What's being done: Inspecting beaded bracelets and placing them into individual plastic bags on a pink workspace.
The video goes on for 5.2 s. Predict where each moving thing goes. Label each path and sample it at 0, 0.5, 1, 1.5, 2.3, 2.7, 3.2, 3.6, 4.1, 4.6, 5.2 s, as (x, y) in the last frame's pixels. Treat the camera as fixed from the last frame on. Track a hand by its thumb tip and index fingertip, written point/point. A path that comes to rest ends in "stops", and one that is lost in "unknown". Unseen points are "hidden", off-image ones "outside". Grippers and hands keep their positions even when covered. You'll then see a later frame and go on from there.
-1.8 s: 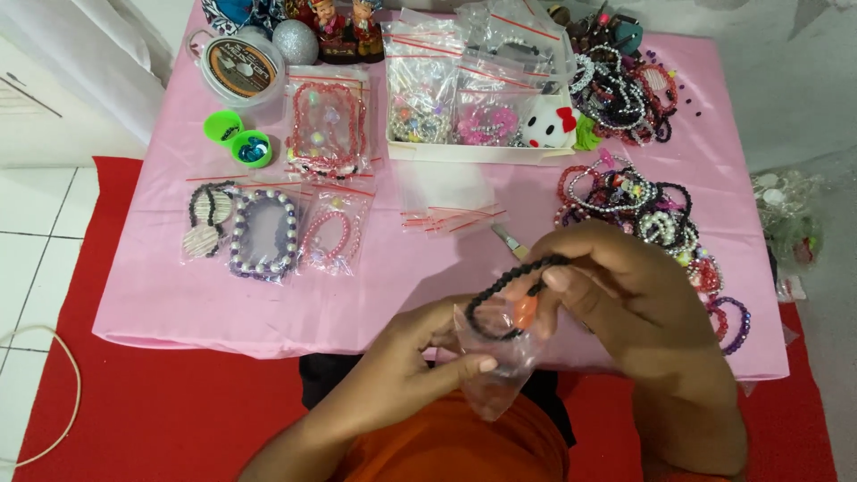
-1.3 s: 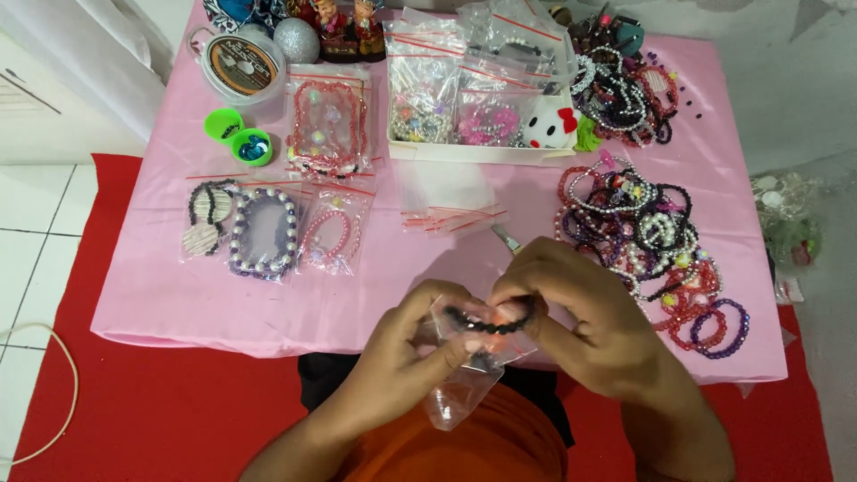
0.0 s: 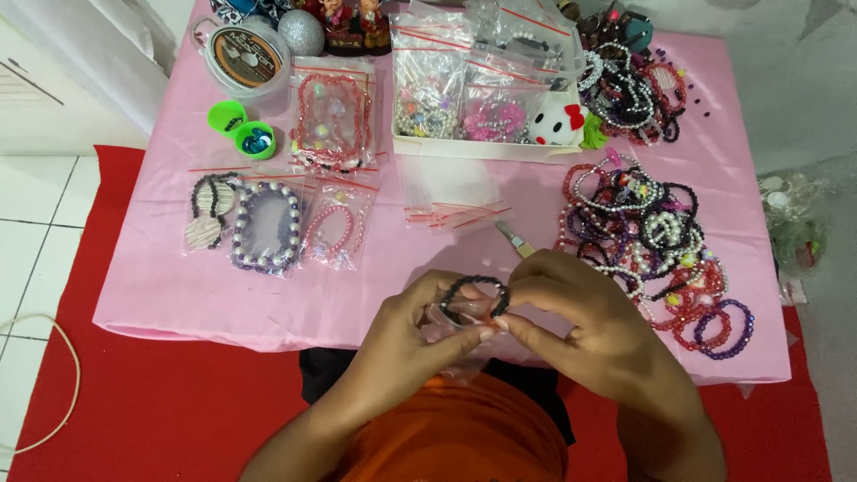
black bead bracelet with orange charm: (474, 303) (483, 314) (483, 319) (499, 318) (493, 330) (474, 309) (465, 319) (465, 321) (469, 319) (473, 294) (456, 283)
clear zip bag with red strip: (463, 341) (464, 345) (467, 344) (483, 332) (485, 348) (474, 320) (462, 319) (466, 316) (470, 307) (476, 282) (465, 281)
left hand: (486, 332)/(481, 296) (492, 331)/(480, 294) (494, 333)/(486, 297) (503, 360)/(497, 280) (489, 322)/(493, 320) (480, 310)/(486, 304) (476, 300)/(480, 309) (447, 295)/(436, 309) (433, 284)/(433, 300) (459, 309)/(453, 252) (438, 282)/(442, 276)
right hand: (503, 321)/(496, 306) (501, 316)/(488, 298) (513, 314)/(494, 298) (515, 305)/(515, 293) (527, 309)/(489, 288) (498, 318)/(484, 298) (487, 319)/(486, 304) (515, 297)/(516, 298) (525, 276)/(522, 258) (514, 271)/(509, 257) (488, 295)/(502, 266)

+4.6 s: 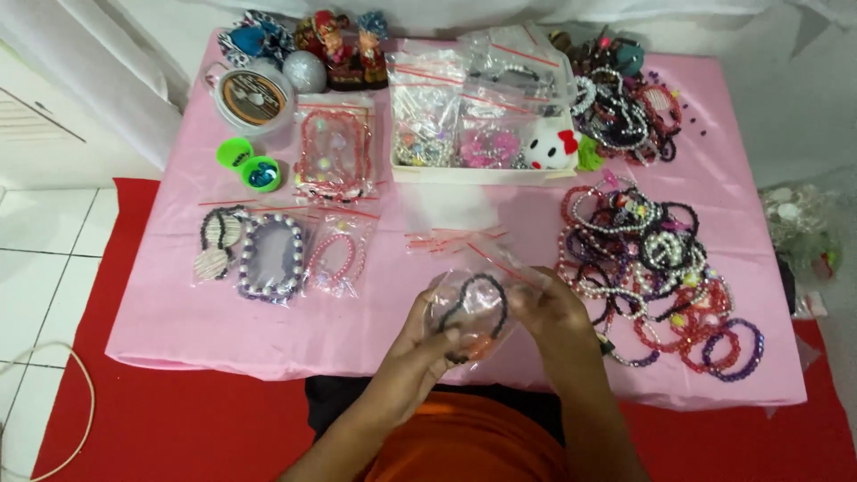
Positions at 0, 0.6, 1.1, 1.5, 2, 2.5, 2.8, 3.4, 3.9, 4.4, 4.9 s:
black bead bracelet with orange charm: (474, 317) (457, 307) (441, 298) (443, 333) (421, 334) (442, 362) (420, 347) (203, 243) (214, 223) (210, 222) (218, 237)
clear zip bag with red strip: (477, 305) (464, 305) (445, 301) (444, 324) (431, 323) (446, 355) (431, 339) (199, 232) (208, 218) (214, 216) (220, 229)
left hand: (459, 333)/(453, 276) (437, 307)/(441, 301) (436, 317)/(448, 321) (409, 310)/(427, 320) (382, 302)/(396, 311) (440, 349)/(449, 339) (408, 327)/(423, 320) (200, 234)/(142, 200) (214, 247)/(205, 209) (217, 244)/(218, 222) (231, 247)/(201, 215)
right hand: (514, 294)/(509, 279) (488, 319)/(501, 290) (466, 331)/(460, 319) (469, 342)/(466, 334) (465, 348)/(465, 352) (491, 341)/(480, 338) (472, 326)/(469, 328) (477, 324)/(471, 324) (473, 328)/(467, 325) stops

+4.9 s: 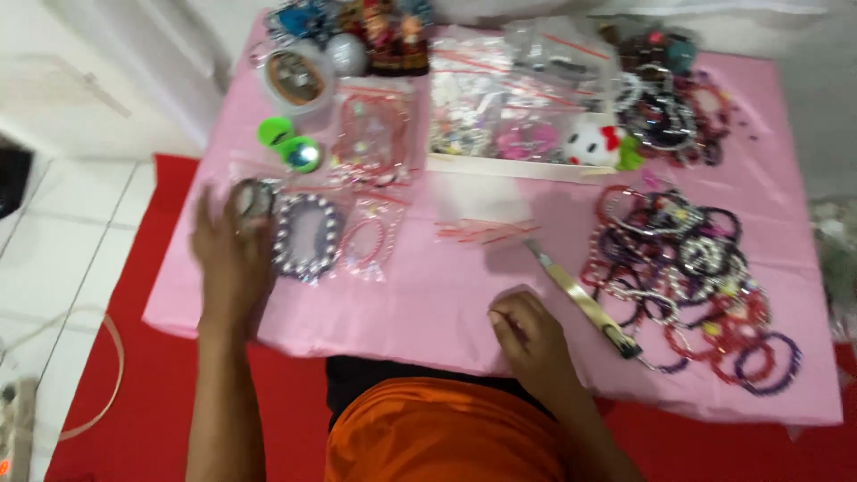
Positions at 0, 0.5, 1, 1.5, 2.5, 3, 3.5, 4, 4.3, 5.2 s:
clear zip bag with red strip: hidden hidden (482, 208) (527, 220) (483, 315) (471, 305) (464, 304) (472, 293) stops
bunch of mixed bead bracelets: (672, 248) (672, 248) (672, 248) (672, 248) (672, 248) (672, 248) (672, 248) (672, 248) (672, 248) (802, 219)
left hand: (265, 222)/(238, 188) (430, 292)/(440, 286) (423, 286)/(435, 283) (427, 284)/(438, 267) (440, 310)/(442, 316) (433, 296)/(438, 287) (420, 290)/(417, 301) (421, 285)/(413, 270) (440, 285)/(434, 255) (435, 289)/(422, 261)
right hand: (495, 314)/(494, 319) (506, 232)/(504, 224) (507, 230)/(503, 228) (550, 223)/(552, 210) (522, 332)/(508, 313) (490, 349)/(492, 288) (506, 327)/(498, 301) (526, 311)/(537, 274) (613, 279)/(624, 253) (819, 225)/(832, 201)

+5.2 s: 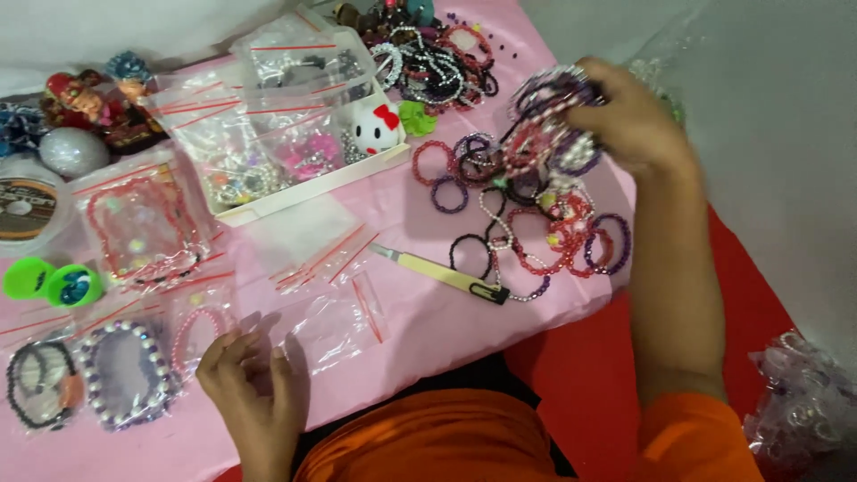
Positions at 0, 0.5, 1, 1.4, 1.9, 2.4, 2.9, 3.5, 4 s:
bunch of mixed bead bracelets: (552, 123) (512, 142) (490, 183) stops
white pearl bracelet: (576, 151) (538, 180) (515, 214) (510, 213) (552, 212) (544, 198) (535, 217) (532, 210) (532, 210)
half black, half white bead bracelet: hidden hidden hidden hidden hidden hidden hidden (531, 228) (556, 245)
left hand: (285, 350)/(253, 333) (283, 348)/(257, 331) (287, 345)/(266, 327) (285, 347)/(270, 333) (284, 349)/(272, 336) stops
right hand: (566, 122)/(563, 98) (534, 133)/(519, 109) (550, 171)/(537, 170) (524, 201)/(518, 207) (572, 183)/(560, 176) (551, 175)/(547, 164) (542, 212)/(526, 219) (555, 194)/(552, 189) (577, 205)/(568, 197)

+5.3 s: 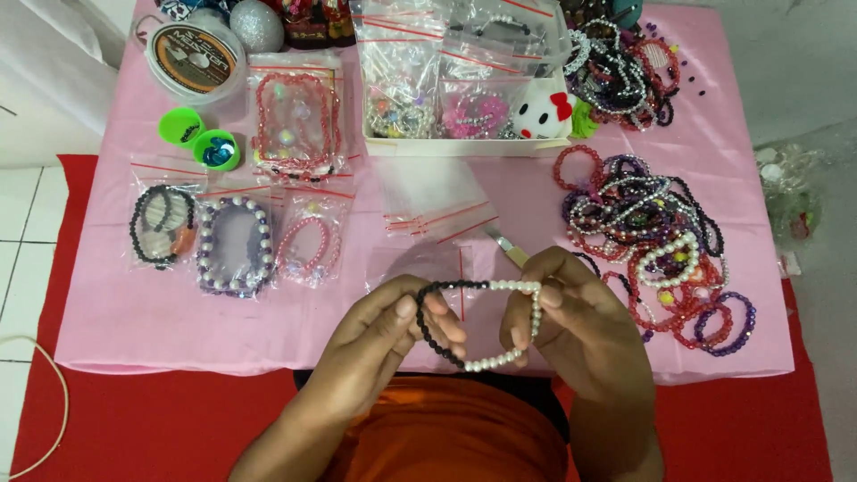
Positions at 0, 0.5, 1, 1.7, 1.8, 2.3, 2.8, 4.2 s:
clear zip bag with red strip: (420, 273) (420, 273) (420, 273) (420, 273) (425, 286) (431, 302) (442, 317) (455, 338)
half black, half white bead bracelet: (478, 325) (501, 320) (457, 318) (576, 296) (572, 293) (545, 273) (529, 293) (463, 330)
left hand: (409, 305)/(445, 307) (422, 319)/(448, 307) (443, 320)/(441, 310) (461, 351)/(449, 270) (452, 344)/(450, 279) (447, 331)/(443, 302) (448, 320)/(460, 322) (469, 339)/(484, 329)
right hand: (543, 294)/(526, 292) (573, 289)/(554, 288) (505, 302)/(494, 275) (589, 282)/(574, 265) (595, 276)/(588, 253) (582, 273)/(575, 249) (593, 290)/(567, 256) (501, 306)/(481, 282)

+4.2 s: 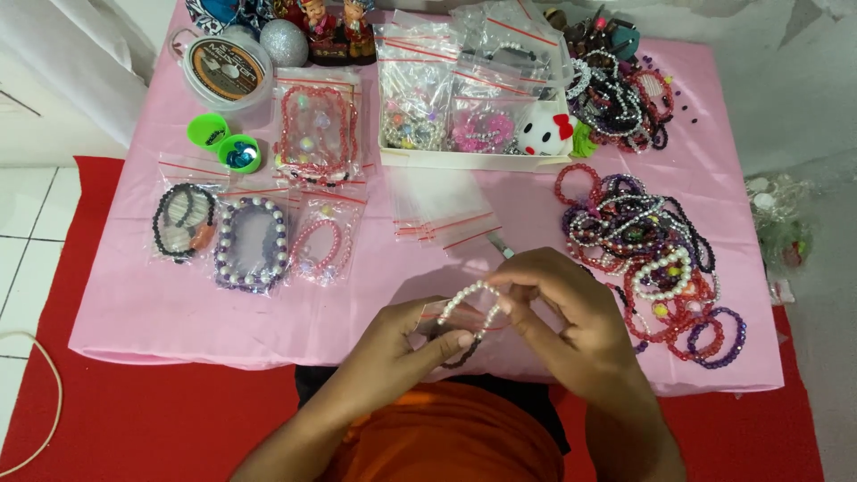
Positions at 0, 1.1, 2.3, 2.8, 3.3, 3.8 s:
clear zip bag with red strip: (458, 335) (451, 335) (423, 327) (113, 235) (158, 204) (178, 208)
half black, half white bead bracelet: (467, 323) (449, 349) (405, 340) (134, 259) (170, 221) (178, 218)
left hand: (472, 334)/(487, 327) (439, 313)/(443, 308) (371, 307)/(381, 307) (34, 200)/(43, 200) (145, 187)/(136, 164) (188, 246)/(195, 238)
right hand: (503, 302)/(486, 278) (480, 329)/(480, 332) (474, 331)/(474, 340) (494, 314)/(490, 321) (489, 315)/(485, 324) (496, 311)/(491, 323)

